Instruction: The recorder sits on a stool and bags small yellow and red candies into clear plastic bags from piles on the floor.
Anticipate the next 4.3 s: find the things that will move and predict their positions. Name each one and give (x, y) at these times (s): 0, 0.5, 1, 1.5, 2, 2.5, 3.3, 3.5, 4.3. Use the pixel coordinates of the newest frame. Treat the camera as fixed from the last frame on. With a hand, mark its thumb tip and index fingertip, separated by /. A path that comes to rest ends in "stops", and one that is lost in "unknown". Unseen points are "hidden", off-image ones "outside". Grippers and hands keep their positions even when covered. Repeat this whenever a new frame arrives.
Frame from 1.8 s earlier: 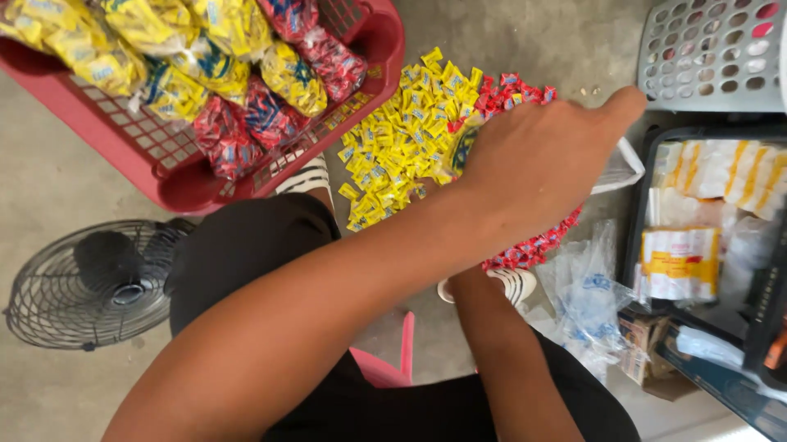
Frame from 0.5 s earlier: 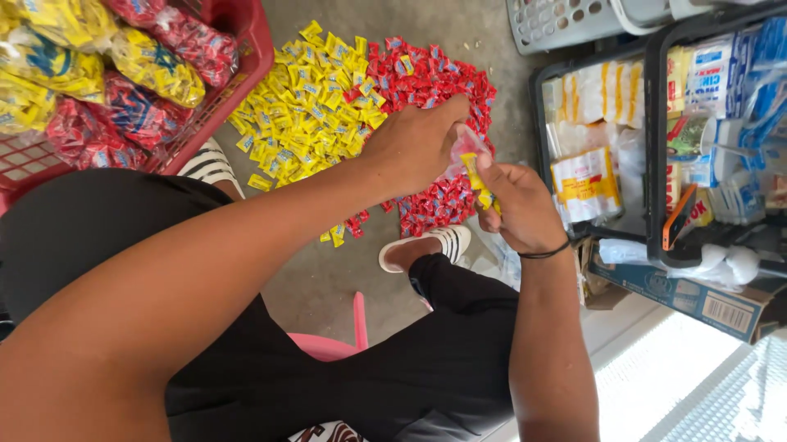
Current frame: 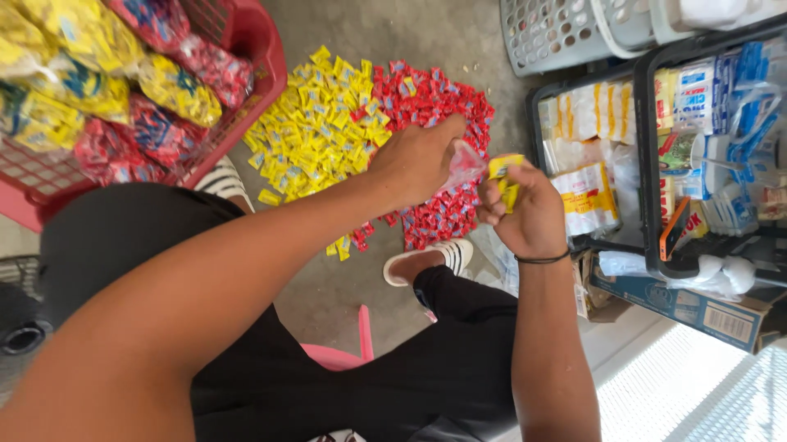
clear plastic bag of yellow candies: (460, 167) (454, 167) (449, 168) (450, 160) (462, 155) (324, 110) (442, 99) (450, 122) (450, 153)
handful of yellow candies: (505, 179) (470, 177) (482, 163) (517, 160) hidden hidden hidden hidden hidden
handful of yellow candies: hidden hidden hidden hidden hidden hidden (418, 190) (488, 185) (501, 160)
left hand: (454, 149)/(455, 139) (465, 146)/(459, 145) (456, 136)/(450, 135) (452, 133)/(449, 130) (455, 128)/(456, 121) (438, 84)/(437, 58) (433, 80)/(432, 65) (445, 92)/(443, 88) (453, 123)/(449, 120)
right hand: (511, 159)/(494, 175) (453, 183)/(463, 158) (474, 164)/(484, 146) (517, 160)/(519, 133) (518, 147)/(522, 136) (340, 198)/(337, 183) (422, 191)/(418, 182) (485, 187)/(482, 179) (506, 146)/(486, 146)

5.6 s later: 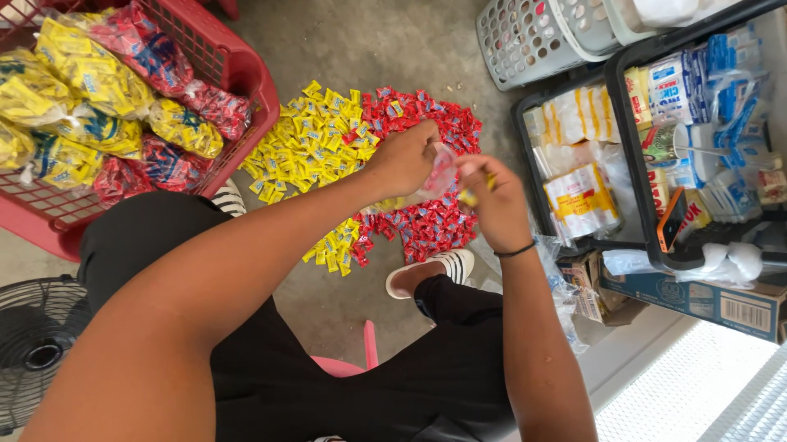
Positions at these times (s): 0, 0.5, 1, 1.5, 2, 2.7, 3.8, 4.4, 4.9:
clear plastic bag of yellow candies: (434, 177) (434, 173) (434, 181) (435, 176) (429, 182) (483, 166) (436, 173) (438, 165) (441, 180)
handful of yellow candies: (477, 189) (507, 164) (498, 171) (492, 168) (454, 163) hidden hidden hidden hidden
handful of yellow candies: hidden hidden hidden hidden hidden hidden (362, 121) (426, 155) (417, 172)
left hand: (436, 147)/(433, 145) (434, 147)/(431, 146) (432, 153)/(432, 150) (434, 150)/(430, 148) (429, 151)/(427, 148) (325, 141)/(318, 129) (375, 131)/(371, 128) (426, 140)/(430, 138) (419, 157)/(423, 157)
right hand: (468, 169)/(461, 163) (511, 163)/(512, 149) (522, 154)/(515, 159) (491, 157)/(501, 139) (468, 170)/(492, 142) (528, 158)/(522, 164) (461, 162)/(461, 167) (461, 161)/(461, 165) (454, 160)/(456, 165)

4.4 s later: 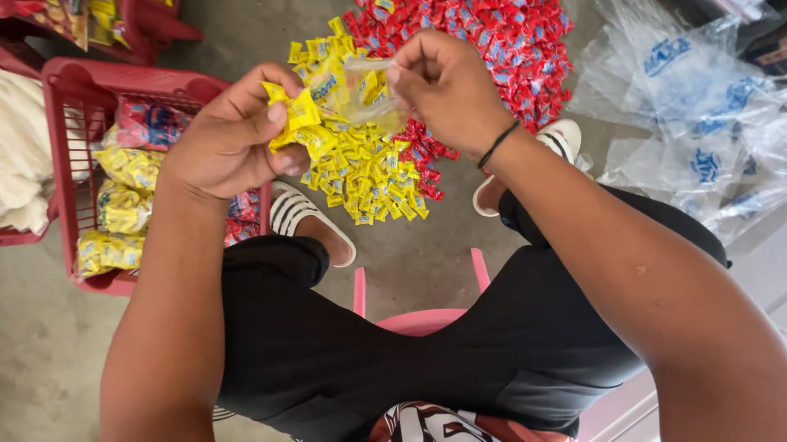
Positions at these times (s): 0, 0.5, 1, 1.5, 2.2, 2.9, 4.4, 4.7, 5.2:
clear plastic bag of yellow candies: (366, 96) (377, 112) (368, 112) (389, 112) (394, 108) (375, 107) (380, 107) (376, 104) (371, 105)
handful of yellow candies: (296, 120) (330, 130) (322, 106) (325, 95) (286, 61) (309, 62) (347, 103) (342, 98) (343, 98)
left hand: (277, 107)/(289, 97) (317, 115)/(327, 108) (307, 91)/(314, 84) (335, 101)/(332, 89) (295, 63)/(288, 56) (314, 63)/(307, 53) (365, 109)/(362, 92) (360, 108)/(347, 82) (371, 125)/(358, 78)
right hand: (391, 69)/(395, 74) (376, 78)/(385, 81) (376, 83)/(387, 88) (379, 74)/(387, 80) (390, 63)/(395, 66) (382, 80)/(389, 83) (386, 85)/(395, 92) stops

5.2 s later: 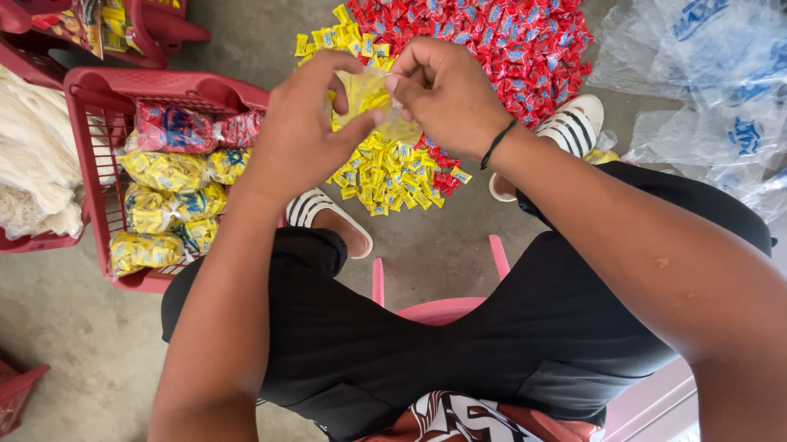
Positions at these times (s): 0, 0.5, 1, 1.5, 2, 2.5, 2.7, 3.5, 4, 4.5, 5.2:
clear plastic bag of yellow candies: (371, 101) (372, 101) (373, 103) (377, 65) (364, 50) (360, 78) (352, 90) (340, 115) (330, 117) (354, 90) (377, 115)
handful of yellow candies: (341, 96) (287, 49) hidden hidden hidden hidden hidden hidden hidden hidden hidden
handful of yellow candies: hidden hidden hidden hidden hidden (254, 72) (209, 118) (271, 144) (271, 149) (251, 98) hidden
left hand: (372, 121)/(354, 74) (293, 55)/(262, 23) (323, 82)/(307, 57) (327, 132)/(322, 122) (378, 161)/(373, 144) (271, 86)/(265, 74) (221, 104)/(199, 89) (268, 131)/(233, 158) (270, 127)/(259, 142) (251, 96)/(254, 82) (341, 99)/(346, 97)
right hand: (387, 81)/(398, 87) (390, 82)/(399, 87) (389, 79)/(399, 84) (409, 36)/(414, 43) (396, 33)/(403, 39) (383, 39)/(394, 61) (371, 52)/(387, 76) (361, 78)/(365, 87) (358, 83)/(361, 93) (379, 64)/(386, 68) (411, 92)/(420, 85)

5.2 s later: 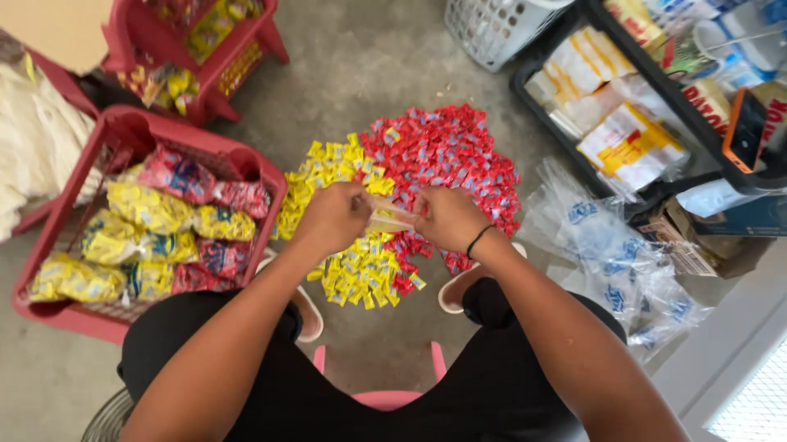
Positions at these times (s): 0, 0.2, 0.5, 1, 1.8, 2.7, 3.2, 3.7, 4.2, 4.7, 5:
clear plastic bag of yellow candies: (386, 223) (383, 228) (412, 210) (433, 209) (442, 195) (430, 173) (429, 205) (383, 171) (424, 202) (425, 191) (375, 174)
left hand: (366, 204)/(368, 205) (361, 196)/(364, 193) (393, 208)/(399, 203) (451, 235)/(455, 179) (458, 212)/(440, 165) (410, 173)/(419, 167) (420, 214)/(417, 218) (373, 209)/(396, 198) (381, 189)/(387, 183) (380, 182)/(376, 174) (364, 179)/(360, 170)
right hand: (416, 216)/(422, 213) (420, 209)/(425, 206) (400, 227)/(397, 179) (432, 165)/(427, 136) (453, 143)/(424, 157) (423, 203)/(419, 163) (449, 177)/(450, 156) (409, 214)/(420, 216) (392, 188)/(385, 174) (369, 198)/(349, 203) (368, 202)/(371, 214)

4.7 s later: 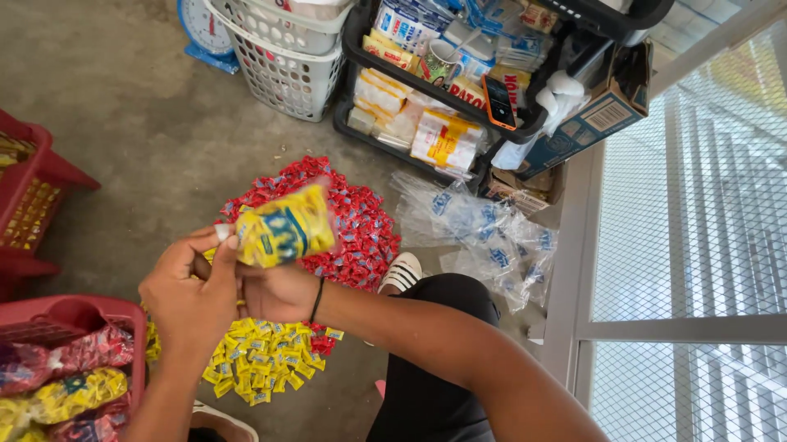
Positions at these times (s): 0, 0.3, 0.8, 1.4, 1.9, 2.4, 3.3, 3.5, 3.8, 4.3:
clear plastic bag of yellow candies: (283, 228) (220, 235) (248, 275) (262, 307) (257, 281) (259, 274) (234, 321) (253, 298) (249, 276) (482, 217)
left hand: (227, 242)/(219, 235) (209, 246)/(201, 239) (238, 270)/(229, 261) (252, 285)/(249, 281) (245, 259)/(240, 252) (246, 260)/(237, 253) (240, 285)/(234, 263) (250, 286)/(240, 268) (241, 249)/(230, 247) (260, 295)/(232, 304)
right hand: (233, 259)/(214, 273) (228, 264)/(238, 274) (247, 260)/(246, 255) (259, 281)/(255, 272) (256, 263)/(254, 248) (256, 245)/(260, 249) (264, 268)/(267, 274) (276, 261)/(279, 267) (252, 300)/(234, 245) (493, 236)/(488, 229)

